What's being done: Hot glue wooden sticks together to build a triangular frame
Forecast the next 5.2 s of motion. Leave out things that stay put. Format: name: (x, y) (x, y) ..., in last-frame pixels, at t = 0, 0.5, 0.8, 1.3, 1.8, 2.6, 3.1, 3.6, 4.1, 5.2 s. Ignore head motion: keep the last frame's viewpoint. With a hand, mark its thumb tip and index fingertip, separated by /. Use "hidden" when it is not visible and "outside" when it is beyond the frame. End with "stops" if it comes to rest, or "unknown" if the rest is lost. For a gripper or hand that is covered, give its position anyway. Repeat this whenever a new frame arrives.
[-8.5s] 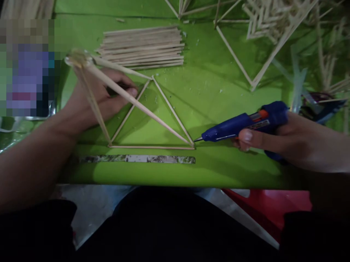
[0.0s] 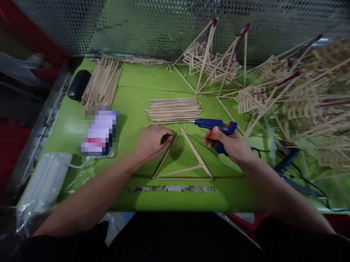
blue hot glue gun: (219, 127) (209, 129) (209, 128) (208, 129) (209, 128) (209, 129) (210, 129) (208, 130) (209, 130) (205, 129)
left hand: (172, 135)/(172, 139) (172, 135)/(173, 137) (171, 132)/(172, 135) (162, 132)/(169, 135) (173, 133)/(170, 133) stops
right hand: (211, 127)/(207, 137) (201, 131)/(204, 140) (201, 131)/(204, 140) (199, 134)/(204, 140) (201, 130)/(205, 140) (201, 131)/(207, 141) (202, 132)/(208, 142) (200, 133)/(208, 143) (198, 134)/(208, 143) (195, 133)/(206, 141)

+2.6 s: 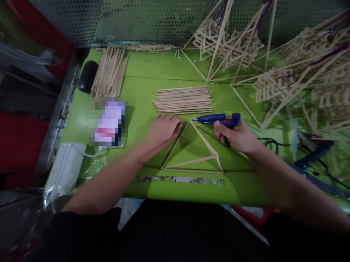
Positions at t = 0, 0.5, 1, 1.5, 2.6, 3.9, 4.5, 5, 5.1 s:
right hand: (212, 122)/(217, 133) (214, 123)/(219, 134) (211, 124)/(219, 135) (209, 125)/(219, 136) (206, 124)/(217, 133) (209, 129)/(218, 135) (206, 131)/(213, 135) (208, 129)/(216, 136) (208, 128)/(216, 135)

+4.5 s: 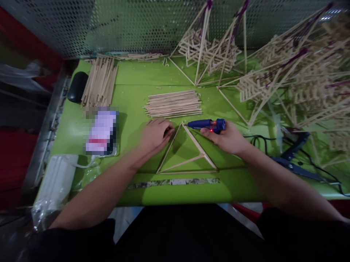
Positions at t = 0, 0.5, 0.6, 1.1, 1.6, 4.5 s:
blue hot glue gun: (209, 125) (210, 125) (210, 124) (207, 120) (213, 112) hidden
right hand: (197, 132)/(205, 135) (199, 130)/(208, 136) (199, 129)/(207, 135) (196, 127)/(207, 134) (203, 120)/(211, 125) unknown

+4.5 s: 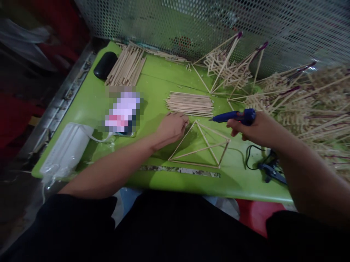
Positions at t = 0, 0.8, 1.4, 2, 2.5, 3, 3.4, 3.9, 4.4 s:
blue hot glue gun: hidden (268, 186) (214, 190) (210, 187) (203, 183) (203, 182) (198, 175) (197, 174) hidden
left hand: (185, 122)/(186, 127) (189, 127)/(187, 130) (191, 133)/(186, 134) (188, 132)/(186, 135) (188, 131)/(186, 134) (188, 132)/(186, 134) (189, 129)/(187, 133) (190, 129)/(187, 134) (192, 128)/(187, 134)

